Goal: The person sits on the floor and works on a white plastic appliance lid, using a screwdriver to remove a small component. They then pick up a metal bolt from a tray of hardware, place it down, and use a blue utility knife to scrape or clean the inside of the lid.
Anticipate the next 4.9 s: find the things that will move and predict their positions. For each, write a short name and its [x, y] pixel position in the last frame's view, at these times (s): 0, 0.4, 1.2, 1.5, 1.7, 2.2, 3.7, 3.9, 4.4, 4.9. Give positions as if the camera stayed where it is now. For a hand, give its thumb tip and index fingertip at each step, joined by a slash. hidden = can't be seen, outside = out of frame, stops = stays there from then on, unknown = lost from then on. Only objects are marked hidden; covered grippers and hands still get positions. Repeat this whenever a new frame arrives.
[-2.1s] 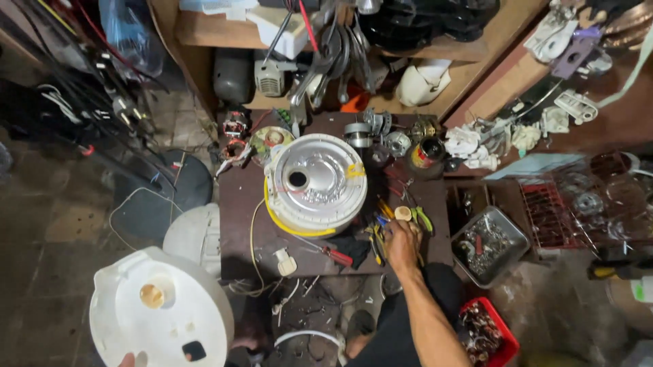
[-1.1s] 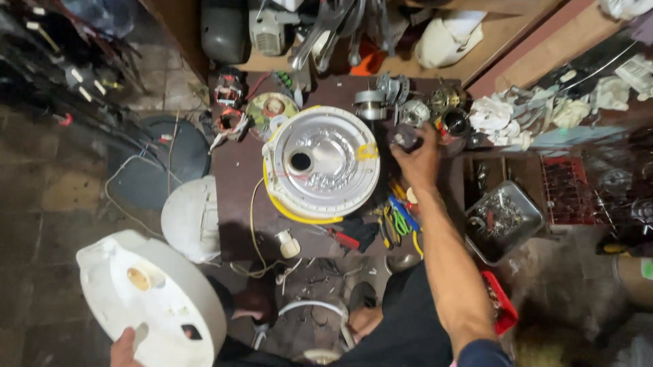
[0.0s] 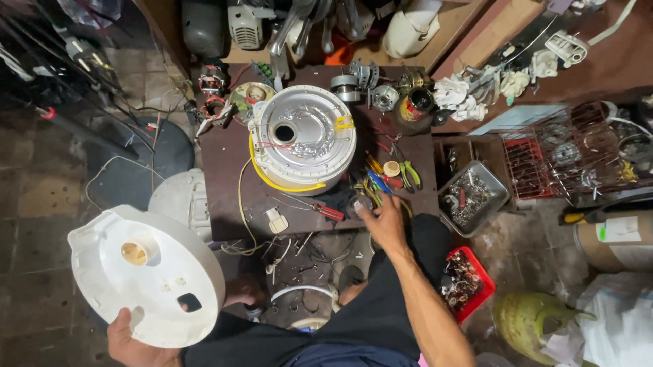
white plastic appliance lid: [146, 276] [154, 272] [168, 264] [162, 269] [164, 267] [164, 265] [169, 260] [174, 259] [190, 243] [183, 246]
orange lighter: [374, 165] [372, 161] [367, 210] [366, 206] [365, 206] [366, 209] [380, 153] stops
left hand: [120, 308]/[125, 272] [119, 302]/[124, 273] [137, 297]/[141, 257] [131, 302]/[134, 263] [133, 301]/[139, 264] [133, 299]/[139, 261] [138, 293]/[138, 254] [142, 290]/[141, 258] [170, 283]/[154, 265] [168, 287]/[148, 269]
right hand: [362, 207]/[378, 189] [381, 170]/[375, 151] [372, 211]/[360, 201] [373, 210]/[366, 206] [371, 206]/[367, 205] [369, 206]/[363, 206] [388, 158]/[381, 142] [392, 157]/[390, 150] [392, 185]/[386, 175] [398, 188]/[397, 181]

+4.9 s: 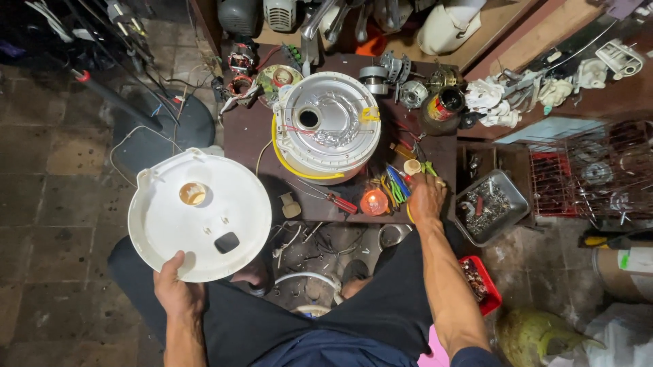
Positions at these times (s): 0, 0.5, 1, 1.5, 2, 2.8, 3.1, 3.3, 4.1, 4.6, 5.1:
white plastic appliance lid: [200, 216] [205, 214] [204, 215] [193, 215] [192, 216] [228, 220] [253, 217] stops
thin metal rod: hidden hidden hidden hidden [337, 214] [387, 222] [394, 223] stops
left hand: [181, 253]/[164, 234] [190, 251]/[171, 231] [201, 251]/[179, 242] [196, 250]/[170, 239] [192, 253]/[168, 244] [197, 252]/[189, 241] [218, 243]/[215, 230] [217, 242]/[214, 227] [223, 245]/[218, 229] [216, 244]/[212, 229] [214, 250]/[206, 226]
right hand: [417, 187]/[416, 180] [423, 191]/[423, 187] [411, 191]/[416, 184] [334, 220]/[330, 214] [319, 226]/[318, 216] [388, 228]/[389, 229] [398, 229]/[398, 230] stops

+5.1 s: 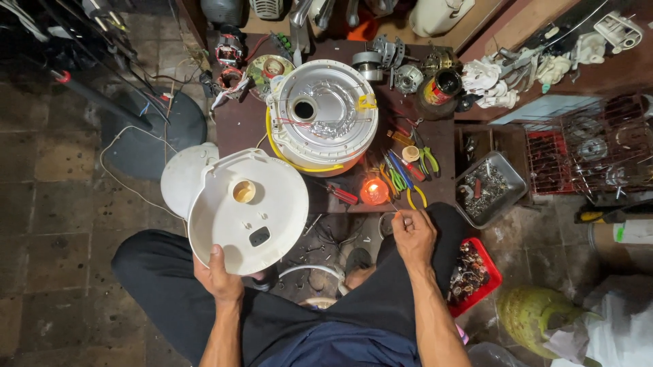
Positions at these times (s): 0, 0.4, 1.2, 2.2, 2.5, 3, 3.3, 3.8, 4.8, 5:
white plastic appliance lid: [248, 212] [248, 213] [231, 211] stops
left hand: [214, 247]/[204, 224] [215, 247]/[203, 224] [203, 251]/[189, 230] stops

